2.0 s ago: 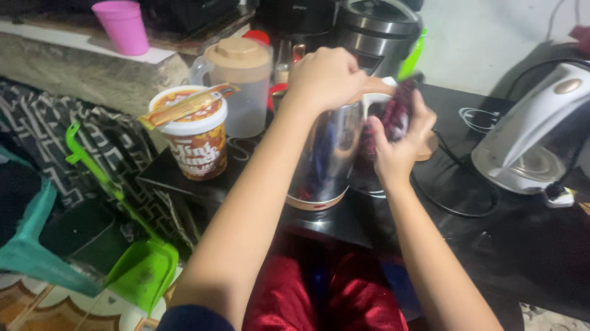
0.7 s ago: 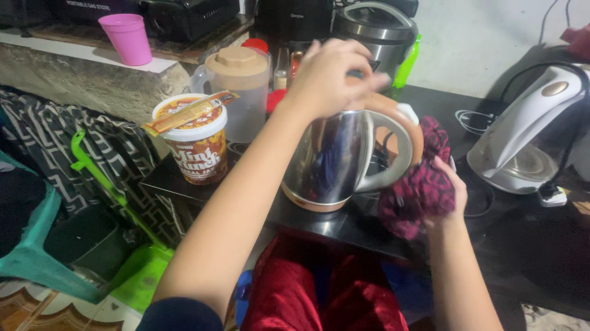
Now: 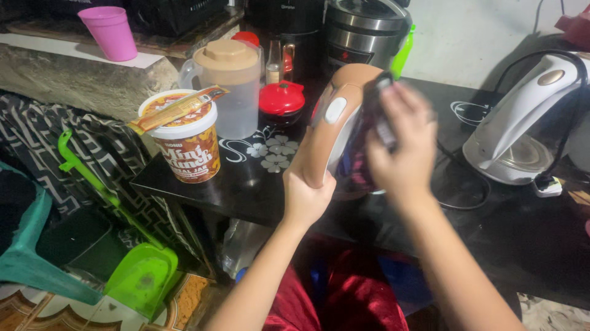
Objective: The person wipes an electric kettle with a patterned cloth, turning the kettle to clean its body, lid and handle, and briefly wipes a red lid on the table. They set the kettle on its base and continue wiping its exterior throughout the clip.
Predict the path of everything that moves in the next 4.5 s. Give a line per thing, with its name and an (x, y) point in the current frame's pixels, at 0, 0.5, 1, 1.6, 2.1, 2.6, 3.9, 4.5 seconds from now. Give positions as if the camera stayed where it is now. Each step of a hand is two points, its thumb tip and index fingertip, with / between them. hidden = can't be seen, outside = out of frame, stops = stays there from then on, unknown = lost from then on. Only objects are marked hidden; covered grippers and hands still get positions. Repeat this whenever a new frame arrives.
steel electric kettle with tan lid and handle: (348, 129) (347, 127) (342, 129) (341, 128) (342, 128) (339, 123) (357, 109) (370, 149)
pink and black patterned cloth: (372, 133) (364, 128) (370, 123) (377, 197) (420, 97) (352, 135) (395, 182) (436, 205)
left hand: (327, 168)/(316, 138) (320, 167)/(320, 154) (317, 168)/(319, 146) (317, 168)/(319, 146) (319, 170)/(318, 154) (317, 168)/(314, 146) (354, 147)/(346, 133) (360, 199)/(349, 191)
right hand: (383, 138)/(392, 100) (370, 148)/(351, 134) (379, 124)/(360, 116) (340, 201)/(326, 190) (448, 78)/(485, 38) (346, 153)/(354, 120) (367, 192)/(407, 166) (435, 209)/(447, 194)

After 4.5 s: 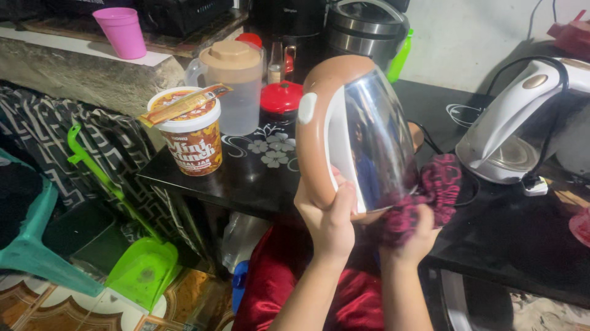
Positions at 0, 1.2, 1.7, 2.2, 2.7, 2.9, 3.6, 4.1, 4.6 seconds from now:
steel electric kettle with tan lid and handle: (358, 138) (360, 133) (338, 137) (347, 133) stops
pink and black patterned cloth: (424, 198) (382, 235) (438, 220) (439, 217) (435, 217) (434, 215) (440, 201) (423, 213) (372, 194)
left hand: (349, 186)/(339, 178) (340, 188)/(335, 186) (321, 177)/(316, 173) (341, 168)/(337, 159) (342, 167)/(338, 166) (336, 167)/(330, 165) (433, 232)/(411, 198) (378, 211)/(383, 195) (378, 200)/(353, 195)
right hand: (423, 201)/(434, 187) (410, 198)/(382, 176) (472, 200)/(439, 172) (463, 193)/(437, 171) (456, 191)/(436, 168) (454, 190)/(436, 168) (448, 195)/(433, 170) (443, 213)/(482, 174) (399, 303)/(381, 207)

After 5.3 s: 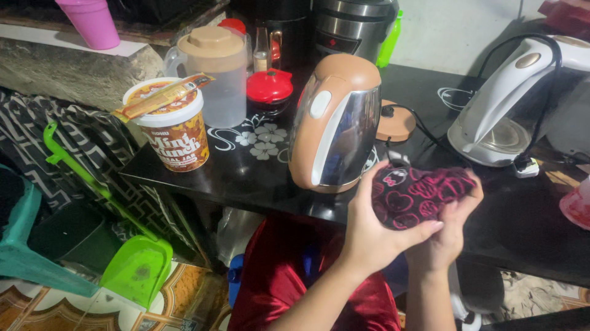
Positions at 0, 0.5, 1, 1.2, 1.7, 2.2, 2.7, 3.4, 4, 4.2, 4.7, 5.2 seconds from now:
steel electric kettle with tan lid and handle: (337, 124) (337, 124) (350, 126) (348, 124) (344, 132) (341, 129) (345, 130) stops
pink and black patterned cloth: (419, 195) (413, 192) (411, 41) (370, 53) (367, 34) (375, 72) (364, 50) (360, 50) (361, 54) (403, 42) (404, 63) (404, 64)
left hand: (434, 231)/(389, 168) (428, 212)/(387, 169) (372, 111)/(326, 56) (344, 116)/(318, 77) (340, 102)/(321, 85) (332, 105)/(319, 77) (327, 105)/(317, 74) (327, 102)/(324, 75) (326, 104)/(324, 80) (326, 106)/(328, 78) (385, 118)/(347, 45) (381, 118)/(349, 54)
right hand: (449, 205)/(468, 179) (425, 219)/(413, 176) (390, 67)/(421, 12) (364, 91)/(348, 55) (325, 72)/(318, 67) (365, 104)/(354, 89) (360, 93)/(353, 76) (363, 78)/(348, 70) (368, 84)/(355, 78) (397, 49)/(386, 38) (402, 87)/(387, 72) (397, 91)/(380, 78)

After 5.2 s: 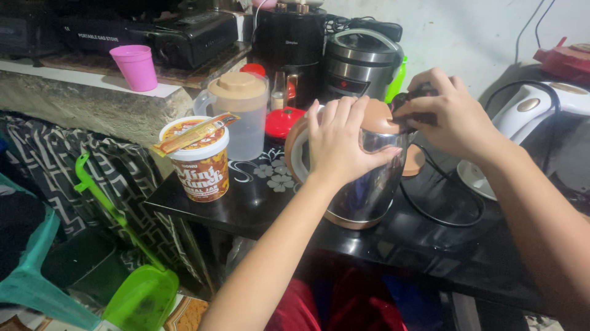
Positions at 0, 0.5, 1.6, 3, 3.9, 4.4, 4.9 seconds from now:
pink and black patterned cloth: (415, 106) (418, 111) (415, 112) (422, 116) (420, 116) (428, 134) (380, 196)
left hand: (395, 153)/(365, 98) (396, 153)/(367, 98) (397, 154)/(364, 98) (378, 98)/(370, 97) (379, 100)/(371, 99) (393, 107)/(382, 108) (385, 102)/(376, 108)
right hand: (409, 129)/(393, 118) (417, 133)/(398, 119) (416, 136)/(395, 121) (414, 139)/(400, 121) (413, 141)/(397, 124) (409, 150)/(438, 115) (373, 209)/(373, 187)

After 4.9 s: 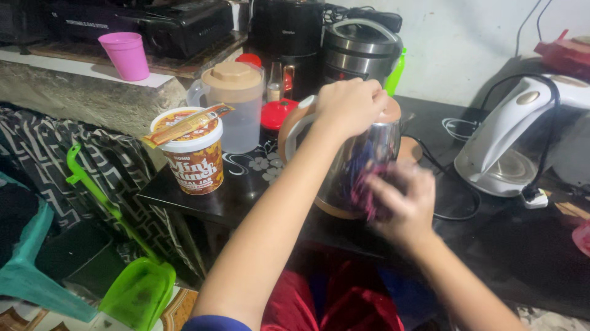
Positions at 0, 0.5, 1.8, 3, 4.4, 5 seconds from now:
steel electric kettle with tan lid and handle: (355, 154) (352, 165) (357, 165) (359, 166) (362, 156) (352, 163)
pink and black patterned cloth: (376, 188) (410, 180) (433, 156) (400, 183) (390, 190) (431, 168)
left hand: (382, 92)/(373, 99) (376, 95)/(383, 91) (409, 111)/(400, 101) (388, 96)/(401, 101) (372, 81)/(372, 87) (373, 107)/(356, 97)
right hand: (369, 201)/(369, 179) (422, 160)/(405, 159) (459, 141)/(459, 132) (379, 186)/(391, 164) (377, 217)/(372, 195) (414, 162)/(484, 141)

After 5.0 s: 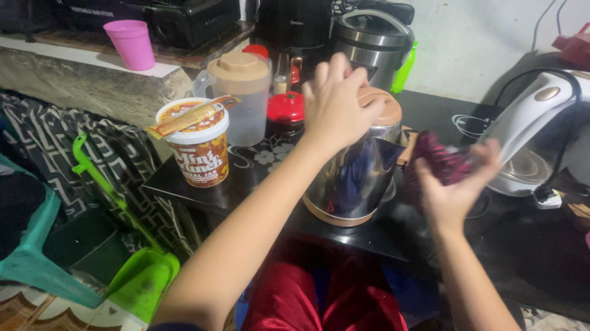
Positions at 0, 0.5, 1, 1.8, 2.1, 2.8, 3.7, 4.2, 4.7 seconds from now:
steel electric kettle with tan lid and handle: (354, 158) (347, 151) (352, 153) (346, 156) (344, 157) (345, 149) (350, 147) (353, 156) (359, 153)
pink and black patterned cloth: (435, 165) (381, 157) (390, 175) (418, 143) (389, 138) (407, 169) (369, 189) (403, 194) (392, 197)
left hand: (378, 101)/(361, 90) (375, 90)/(358, 87) (365, 85)/(357, 88) (362, 90)/(351, 89) (365, 91)/(352, 87) (370, 91)/(351, 85) (370, 96)/(352, 82) (382, 72)/(379, 86) (392, 142)/(389, 84)
right hand: (418, 159)/(491, 140) (364, 183)/(356, 160) (388, 205)/(391, 177) (407, 144)/(410, 132) (383, 157)/(384, 139) (382, 181)/(385, 167) (352, 204)/(356, 182) (388, 199)/(403, 177) (377, 205)/(393, 182)

